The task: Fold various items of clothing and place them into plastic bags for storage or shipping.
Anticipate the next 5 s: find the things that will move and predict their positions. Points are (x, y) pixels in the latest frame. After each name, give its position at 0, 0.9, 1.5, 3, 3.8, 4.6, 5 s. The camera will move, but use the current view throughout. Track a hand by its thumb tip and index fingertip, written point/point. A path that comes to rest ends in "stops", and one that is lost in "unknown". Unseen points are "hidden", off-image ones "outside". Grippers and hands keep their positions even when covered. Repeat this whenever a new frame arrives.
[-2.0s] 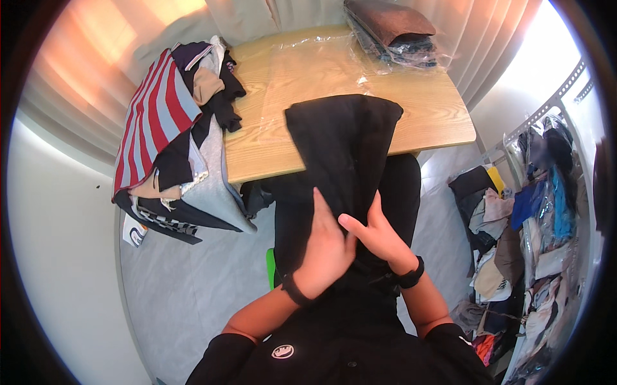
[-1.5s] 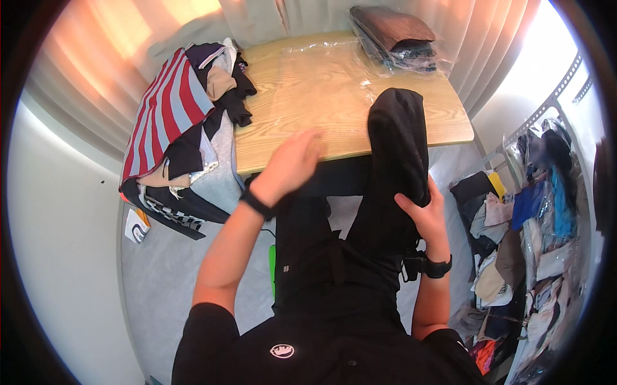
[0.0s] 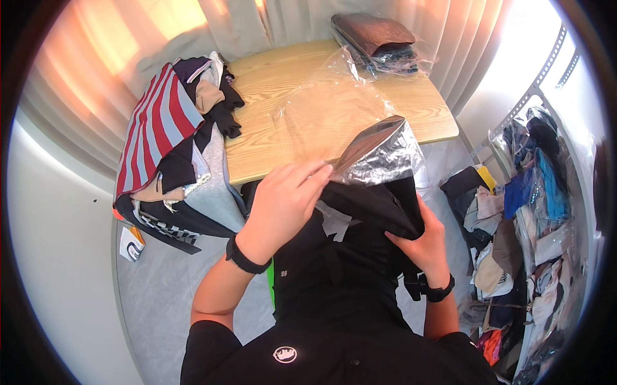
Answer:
folded black trousers: (378, 183) (329, 134) (334, 148) (336, 146) (368, 154) (373, 31) (372, 28)
clear plastic bag: (345, 120) (315, 115) (337, 152) (338, 154) (379, 156) (377, 35) (376, 32)
left hand: (324, 185)/(330, 170) (294, 155)/(322, 138) (297, 164)/(334, 152) (328, 179)/(327, 173) (327, 220)/(329, 203) (296, 162)/(291, 149) (289, 161)/(286, 150)
right hand: (392, 234)/(416, 189) (343, 181)/(361, 151) (354, 217)/(349, 164) (389, 206)/(376, 185) (423, 181)/(428, 167) (408, 38)/(409, 43) (427, 53)/(428, 55)

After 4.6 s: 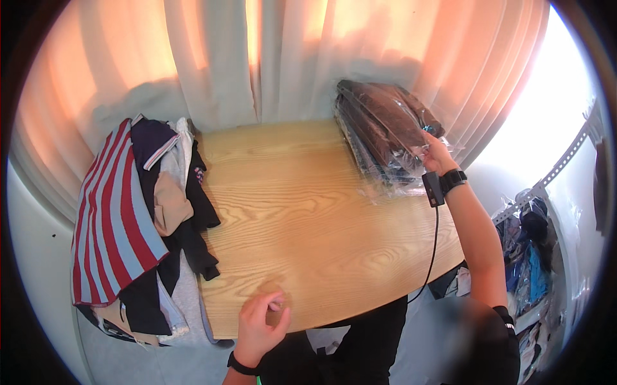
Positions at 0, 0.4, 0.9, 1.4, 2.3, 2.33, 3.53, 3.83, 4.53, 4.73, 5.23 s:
red and blue striped garment: (111, 219) (111, 219) (111, 219) (91, 227) (281, 317) (283, 315) (339, 307) (347, 310) (346, 329) (353, 341) (338, 262)
left hand: (289, 307)/(283, 293) (281, 305)/(278, 295) (162, 245)/(156, 223) (110, 206)/(108, 193) outside outside (249, 353)/(249, 345) (275, 359)/(271, 345) (258, 354)/(260, 351) (221, 368)/(220, 368) (215, 234)/(211, 223)
right hand: (422, 130)/(419, 132) (449, 163)/(445, 159) (366, 264)/(372, 250) (365, 265)/(368, 254) (327, 221)/(321, 217) (336, 217)/(330, 211) (387, 244)/(388, 231) (397, 263)/(394, 246) (427, 287)/(422, 278) (485, 256)/(484, 244) (446, 230)/(443, 217)

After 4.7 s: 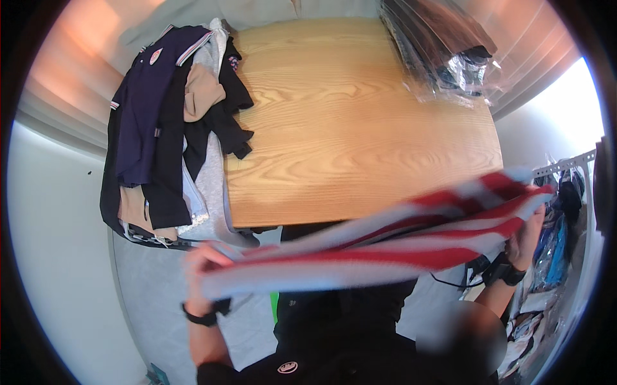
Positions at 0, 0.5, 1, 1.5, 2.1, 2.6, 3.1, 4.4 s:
red and blue striped garment: (376, 245) (377, 157) (378, 169) (371, 168) (368, 159) (376, 163) (371, 160) (311, 153)
left hand: (234, 261)/(233, 262) (248, 118)/(245, 110) (266, 114)/(265, 101) (269, 109)/(270, 113) (272, 103)/(270, 104) (269, 208)/(261, 177) (265, 199)/(259, 175) (272, 205)/(265, 172)
right hand: (523, 199)/(523, 185) (490, 154)/(488, 140) (507, 214)/(504, 201) (491, 159)/(490, 152) (476, 145)/(477, 141) (479, 202)/(480, 193) (489, 187)/(478, 171) (298, 198)/(284, 168)

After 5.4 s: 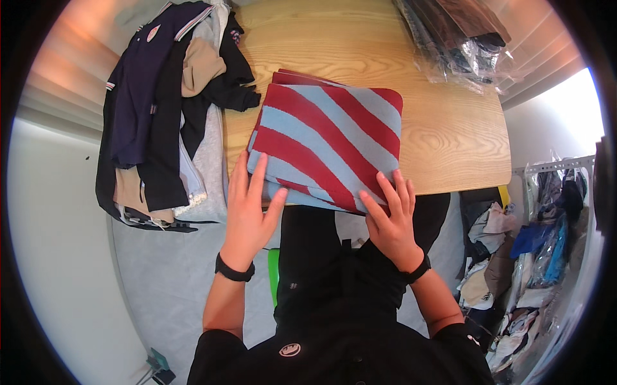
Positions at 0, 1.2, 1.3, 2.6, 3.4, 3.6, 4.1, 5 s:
red and blue striped garment: (328, 142) (320, 140) (320, 141) (319, 112) stops
clear plastic zip bag: hidden hidden hidden hidden (569, 232) (503, 198) (417, 156) (333, 135)
crinkled clear plastic bag: hidden hidden hidden hidden (571, 231) (519, 203) (472, 151) (558, 234)
left hand: (281, 189)/(266, 155) (269, 170)/(254, 146) (268, 171)/(254, 147) (353, 171)/(343, 137) (339, 180)/(336, 143) (360, 193)/(369, 161) (351, 200)/(353, 185) (254, 155)/(257, 145)
right hand: (378, 207)/(367, 192) (358, 214)/(346, 189) (362, 214)/(351, 188) (584, 225)/(590, 225) (556, 286)/(564, 279) (481, 281)/(483, 278) (436, 262)/(463, 237) (579, 282)/(584, 275)

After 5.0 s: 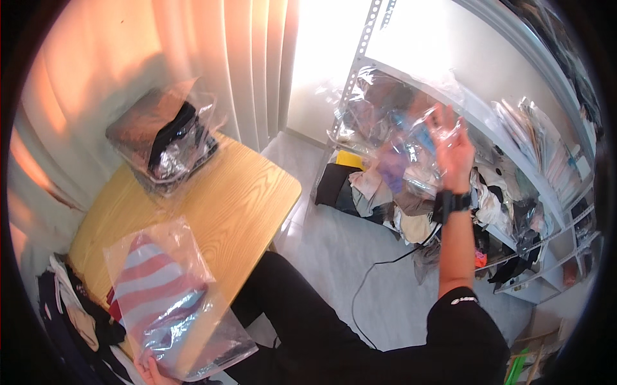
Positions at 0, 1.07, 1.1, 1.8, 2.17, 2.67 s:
red and blue striped garment: (156, 294) (156, 294) (156, 294) (197, 272) (201, 270) (228, 277)
clear plastic zip bag: (175, 303) (170, 303) (172, 306) (179, 318) (147, 330) (175, 321)
crinkled clear plastic bag: (400, 135) (454, 88) (454, 88) hidden hidden hidden
left hand: (154, 357)/(151, 349) (153, 359)/(144, 352) (154, 359)/(144, 353) (162, 369)/(158, 364) (136, 375)/(126, 372) (160, 368)/(141, 365)
right hand: (464, 122)/(461, 112) (452, 115)/(459, 112) (444, 123)/(448, 114) (268, 293)/(247, 292) (238, 292)/(241, 300) (284, 268)/(270, 264)

